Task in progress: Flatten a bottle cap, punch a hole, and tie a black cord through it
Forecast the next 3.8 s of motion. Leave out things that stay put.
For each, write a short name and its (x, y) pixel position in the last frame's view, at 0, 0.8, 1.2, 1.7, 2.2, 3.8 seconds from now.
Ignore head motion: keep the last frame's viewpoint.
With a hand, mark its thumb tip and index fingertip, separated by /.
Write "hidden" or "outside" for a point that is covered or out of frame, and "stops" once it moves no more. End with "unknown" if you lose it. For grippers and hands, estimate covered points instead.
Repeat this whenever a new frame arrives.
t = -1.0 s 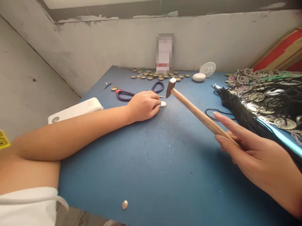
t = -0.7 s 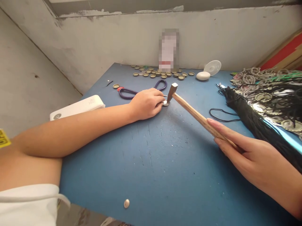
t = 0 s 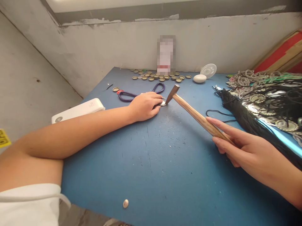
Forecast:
small hammer with wooden handle: (200, 118) (211, 124) (210, 125) (211, 123) (207, 114) hidden
right hand: (210, 140)/(205, 121) (219, 129)/(209, 122) (217, 131)/(206, 123) (217, 134)/(208, 121) (214, 134)/(211, 119) unknown

